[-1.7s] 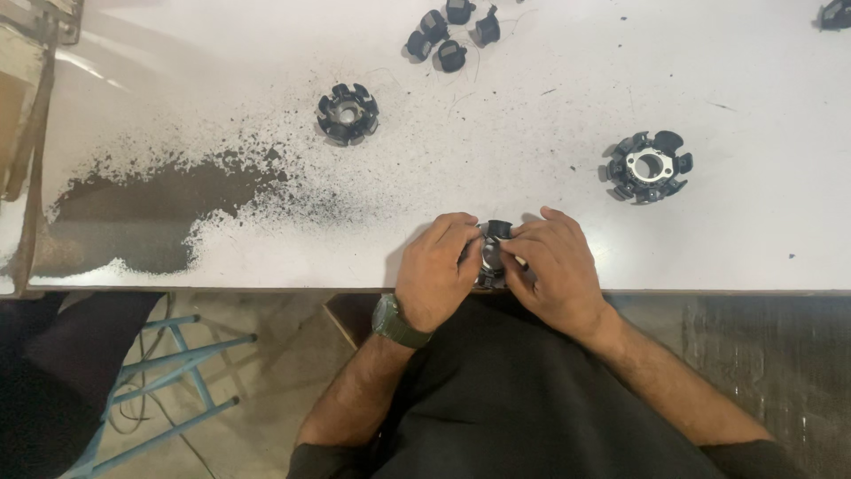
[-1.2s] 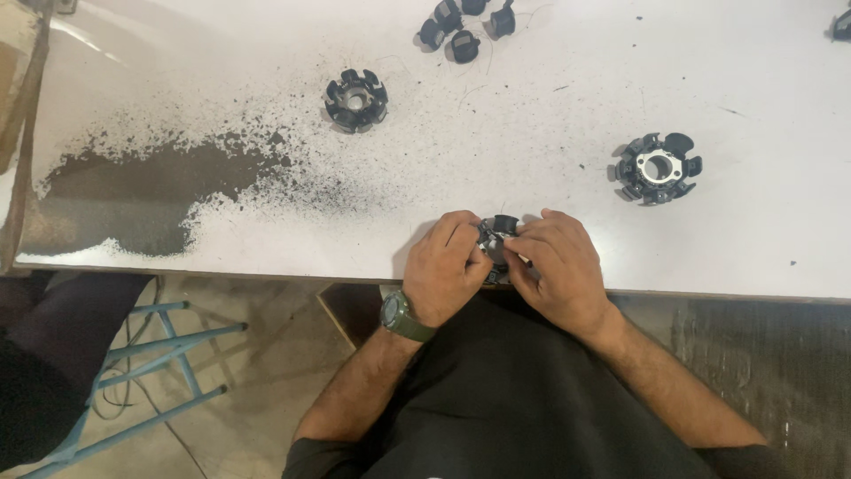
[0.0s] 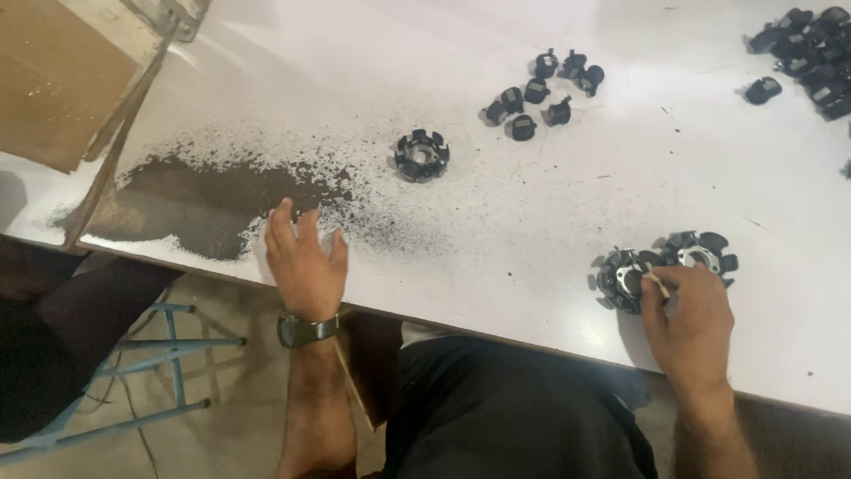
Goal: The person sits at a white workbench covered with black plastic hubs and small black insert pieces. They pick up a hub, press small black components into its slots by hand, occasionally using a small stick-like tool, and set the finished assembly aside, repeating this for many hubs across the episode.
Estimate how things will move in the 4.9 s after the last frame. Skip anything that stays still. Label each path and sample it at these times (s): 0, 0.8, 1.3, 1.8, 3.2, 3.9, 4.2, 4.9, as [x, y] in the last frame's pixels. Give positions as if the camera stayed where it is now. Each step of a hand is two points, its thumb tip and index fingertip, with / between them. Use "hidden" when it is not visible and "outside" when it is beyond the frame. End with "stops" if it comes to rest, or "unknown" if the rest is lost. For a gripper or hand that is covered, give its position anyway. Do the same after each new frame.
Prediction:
black hub with metal centre: [632, 279] [645, 276] stops
black hub with metal centre: [422, 154] [431, 162] [430, 163] [430, 162] [529, 275] [537, 284] [542, 290] [544, 304]
small blade with taped handle: [656, 281] [680, 277] [682, 279] [686, 280] [691, 282] [675, 274] [648, 298] [636, 306]
left hand: [338, 233]/[314, 211] [458, 186]/[420, 110] [456, 191]/[419, 121] [458, 189]/[421, 121] [549, 314]/[525, 240] [538, 317]/[531, 236] [553, 328]/[530, 245] [544, 330]/[585, 268]
right hand: [646, 281]/[657, 273] [666, 279]/[682, 269] [667, 282]/[682, 269] [671, 284]/[687, 271] [675, 281]/[689, 270] [664, 280]/[676, 267] [644, 303]/[656, 294] [632, 314]/[644, 302]

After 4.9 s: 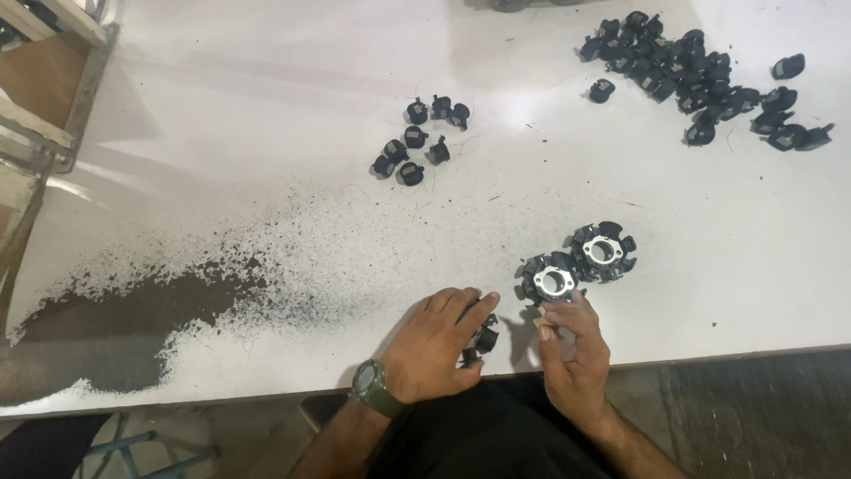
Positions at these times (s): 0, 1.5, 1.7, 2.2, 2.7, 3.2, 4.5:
small blade with taped handle: [543, 319] [492, 320] [491, 319] [491, 323] [496, 355] [493, 349] [491, 342]
left hand: [472, 366]/[490, 296] [456, 348]/[449, 328] [467, 340]/[460, 321] [458, 352]/[458, 330] [464, 348]/[458, 335] [466, 347]/[459, 334] [466, 333]/[459, 331]
right hand: [542, 328]/[547, 314] [490, 329]/[489, 314] [490, 329]/[490, 315] [494, 334]/[496, 317] [492, 353]/[492, 344] [488, 348]/[487, 337] [487, 342]/[486, 332]

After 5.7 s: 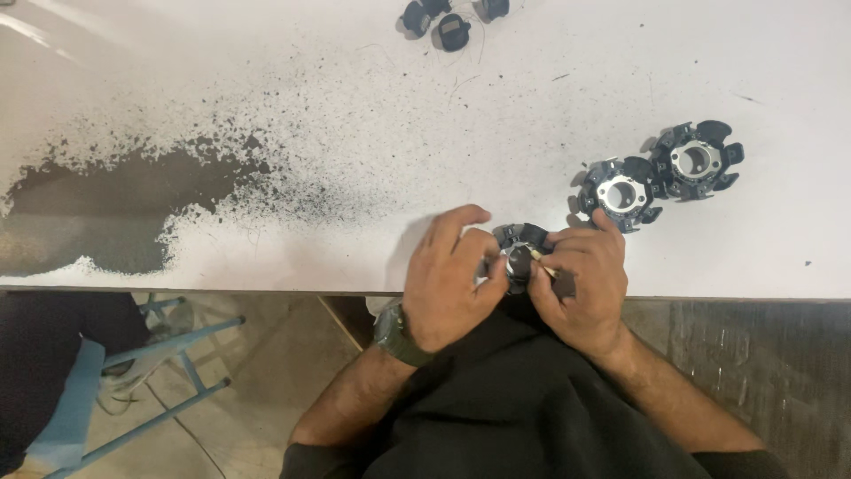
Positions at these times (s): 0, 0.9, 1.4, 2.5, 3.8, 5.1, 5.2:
black hub with metal centre: [620, 194] [620, 194] [620, 194] [620, 194] [620, 194] [600, 241] [654, 214]
black hub with metal centre: [517, 259] [533, 259] [535, 259] [537, 265] [632, 239] [623, 234] [685, 210]
small blade with taped handle: [541, 261] [553, 264] [551, 265] [552, 282] [710, 226] stops
left hand: [497, 259]/[487, 250] [518, 249]/[517, 235] [521, 249]/[522, 239] [515, 259]/[517, 245] [627, 288]/[640, 178] [512, 279]/[484, 212] [511, 279]/[485, 213]
right hand: [536, 263]/[548, 260] [549, 257]/[562, 245] [550, 258]/[563, 246] [546, 276]/[554, 268] [722, 232]/[751, 222] [582, 274]/[616, 239] [620, 244]/[665, 213]

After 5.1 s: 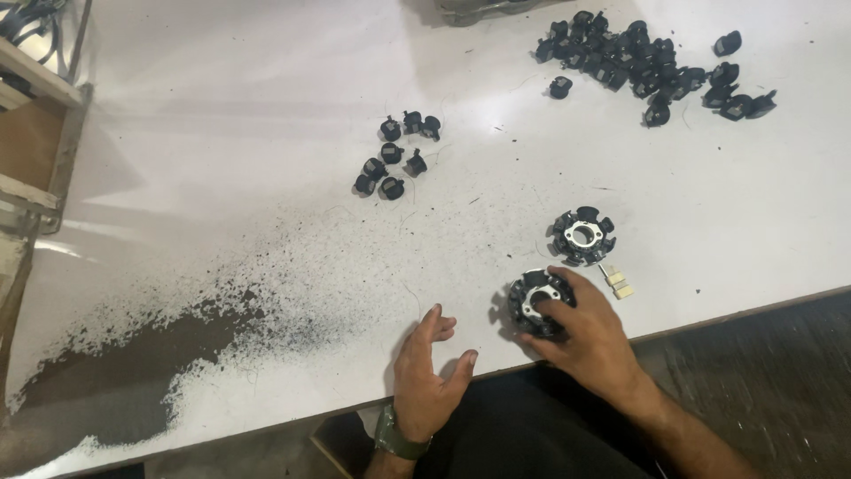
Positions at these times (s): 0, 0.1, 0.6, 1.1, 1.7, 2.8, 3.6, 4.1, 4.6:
black hub with metal centre: [540, 311] [569, 281] [584, 238] hidden hidden hidden hidden hidden hidden
black hub with metal centre: [543, 299] [574, 271] [593, 225] [585, 229] [665, 192] [701, 267] hidden hidden hidden
black hub with metal centre: [582, 236] [582, 236] [582, 236] [574, 242] [651, 201] [682, 266] hidden hidden hidden
small blade with taped handle: [616, 281] [616, 281] [616, 281] [616, 281] [616, 281] [616, 281] [616, 281] [616, 281] [611, 230]
left hand: [472, 356]/[436, 306] [471, 356]/[437, 307] [475, 356]/[448, 310] [474, 357]/[450, 315] [474, 356]/[449, 315] [475, 356]/[456, 310] [477, 355]/[457, 312] [482, 348]/[462, 310] [539, 341]/[522, 284]
right hand: [525, 338]/[539, 304] [543, 307]/[562, 277] [555, 265]/[589, 230] [556, 261]/[584, 232] [634, 221]/[667, 191] [684, 305]/[706, 274] [712, 233]/[728, 228] [646, 274]/[661, 265] [604, 242]/[612, 236]

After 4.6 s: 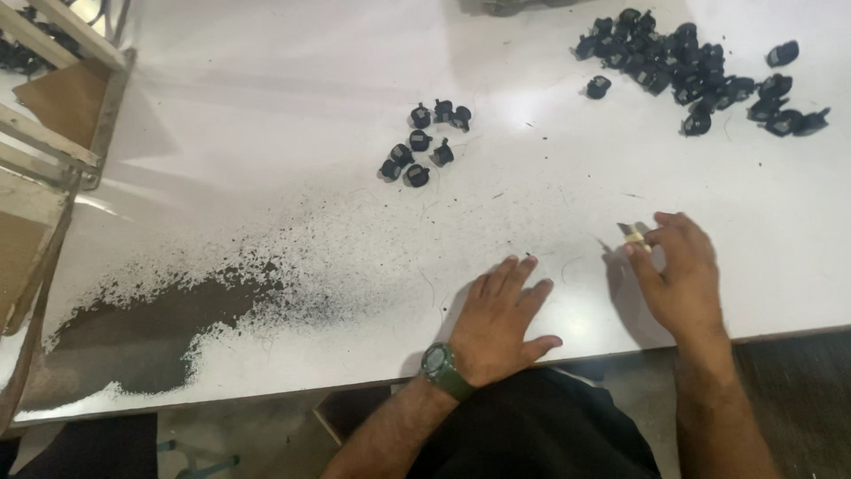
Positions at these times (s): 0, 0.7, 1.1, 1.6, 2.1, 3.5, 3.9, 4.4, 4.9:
small blade with taped handle: [634, 238] [549, 312] [549, 310] [564, 290] [559, 293] [522, 303] [528, 294] [528, 295] [500, 315]
bunch of small black inserts: [414, 158] [419, 157] [461, 174] [469, 221] [467, 270] stops
small black insert: hidden hidden hidden hidden [439, 288] [455, 328] [469, 331] [478, 330] [477, 325]
left hand: [549, 341]/[538, 283] [448, 182]/[401, 126] [467, 196]/[468, 173] [480, 270]/[476, 235] [426, 281]/[425, 251] [453, 344]/[449, 324] [461, 346]/[465, 328] [465, 338]/[475, 330] [468, 345]/[466, 335]
right hand: [626, 249]/[635, 244] [543, 319]/[537, 316] [546, 317]/[541, 318] [556, 302]/[561, 304] [549, 303]/[551, 298] [531, 307]/[526, 293] [520, 315]/[523, 296] [529, 318]/[520, 305] [489, 344]/[496, 324]

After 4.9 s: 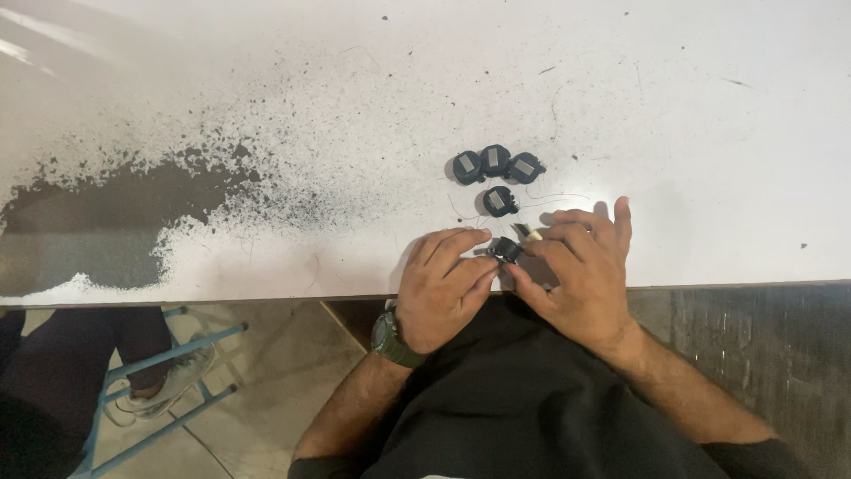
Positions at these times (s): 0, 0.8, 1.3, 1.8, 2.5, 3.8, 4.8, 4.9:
small blade with taped handle: [529, 234] [525, 279] [525, 280] [522, 277] [524, 285] [530, 233] [547, 235] [539, 232]
right hand: [513, 271]/[527, 249] [518, 283]/[515, 270] [516, 282]/[517, 269] [515, 281]/[516, 270] [518, 280]/[516, 276] [514, 275]/[519, 250] [539, 268]/[538, 248] [523, 282]/[527, 245]

